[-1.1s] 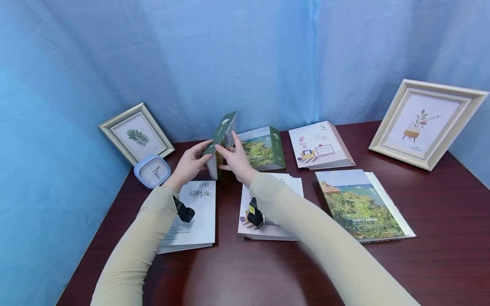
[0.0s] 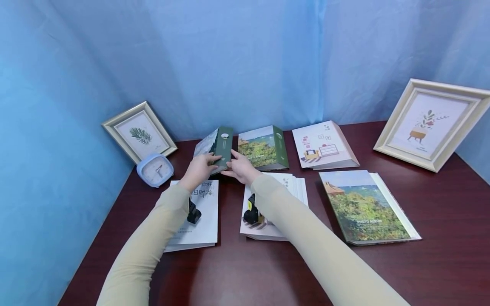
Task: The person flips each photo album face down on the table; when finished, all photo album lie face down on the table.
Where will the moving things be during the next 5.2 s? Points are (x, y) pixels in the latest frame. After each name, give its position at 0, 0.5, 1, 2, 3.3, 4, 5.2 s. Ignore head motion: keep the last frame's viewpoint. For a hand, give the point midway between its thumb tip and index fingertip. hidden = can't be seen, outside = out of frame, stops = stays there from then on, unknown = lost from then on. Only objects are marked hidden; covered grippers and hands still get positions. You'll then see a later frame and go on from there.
left hand: (225, 161) (224, 163) (223, 167) (227, 164) (240, 176) (253, 190) (260, 194)
right hand: (233, 155) (234, 162) (234, 164) (239, 159) (301, 189) (301, 202) (300, 200)

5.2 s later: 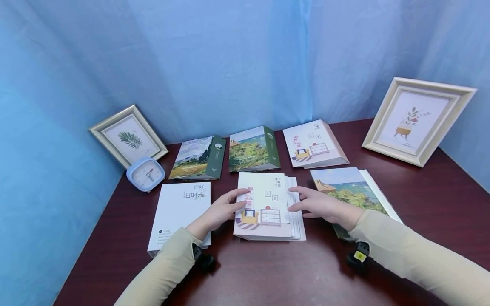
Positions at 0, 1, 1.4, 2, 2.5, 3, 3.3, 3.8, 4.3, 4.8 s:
cream photo album with furniture drawing and pink spine: (266, 206) (256, 207) (255, 206) (249, 203) (248, 201) (245, 199) (242, 199) (245, 196) (251, 195) (258, 194)
left hand: (253, 195) (244, 198) (244, 198) (240, 194) (237, 190) (235, 186) (233, 185) (240, 182) (247, 182) (253, 182)
right hand: (292, 199) (279, 204) (276, 204) (269, 204) (264, 202) (259, 200) (257, 200) (258, 195) (263, 184) (273, 180)

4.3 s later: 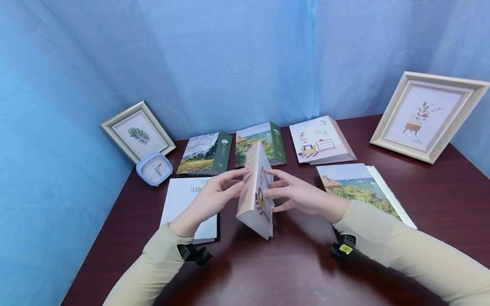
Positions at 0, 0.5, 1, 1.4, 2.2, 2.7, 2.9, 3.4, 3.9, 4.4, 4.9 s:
cream photo album with furniture drawing and pink spine: (256, 190) (264, 189) (274, 190) (278, 190) (269, 192) (264, 192) (263, 193) (262, 197) stops
left hand: (252, 177) (259, 177) (274, 194) (277, 200) (276, 204) (275, 206) (276, 206) (283, 212) (283, 214) (284, 215) (285, 209)
right hand: (269, 179) (278, 175) (286, 173) (291, 173) (287, 179) (286, 182) (287, 184) (289, 191) (290, 194) (295, 195) (300, 190)

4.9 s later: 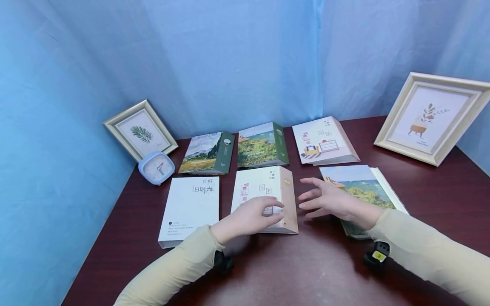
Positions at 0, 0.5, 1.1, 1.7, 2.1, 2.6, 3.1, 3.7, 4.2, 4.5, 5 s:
green photo album with seaside cottage cover: (367, 201) (367, 201) (367, 201) (367, 201) (367, 201) (367, 200) (362, 200) (357, 198) (348, 197) (343, 197) (335, 195)
left hand: (288, 210) (290, 194) (308, 178) (333, 177) (341, 180) (351, 187) (346, 189) (342, 187) (335, 185) (332, 183) (329, 181)
right hand: (303, 191) (323, 184) (361, 180) (387, 183) (387, 184) (380, 188) (374, 188) (366, 189) (357, 188) (353, 188) (346, 186)

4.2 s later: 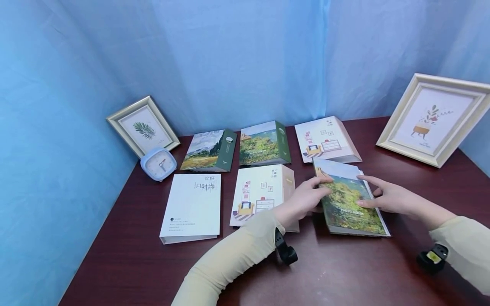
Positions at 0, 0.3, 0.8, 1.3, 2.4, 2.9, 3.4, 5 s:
green photo album with seaside cottage cover: (350, 197) (345, 197) (337, 194) (327, 192) (331, 189) (342, 190) (345, 193) (358, 192)
left hand: (337, 184) (334, 183) (331, 180) (327, 177) (342, 180) (352, 188) (350, 195) (380, 205)
right hand: (359, 188) (355, 188) (348, 186) (338, 186) (345, 167) (352, 161) (354, 166) unknown

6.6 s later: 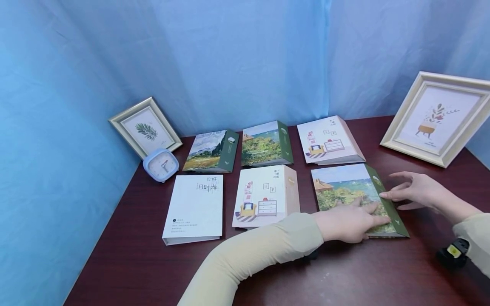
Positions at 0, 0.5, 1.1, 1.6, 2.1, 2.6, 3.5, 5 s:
left hand: (383, 227) (372, 220) (342, 202) (307, 189) (268, 187) (229, 183) (183, 197) (189, 206)
right hand: (386, 185) (377, 180) (352, 173) (319, 174) (295, 173) (275, 176) (234, 188) (221, 201)

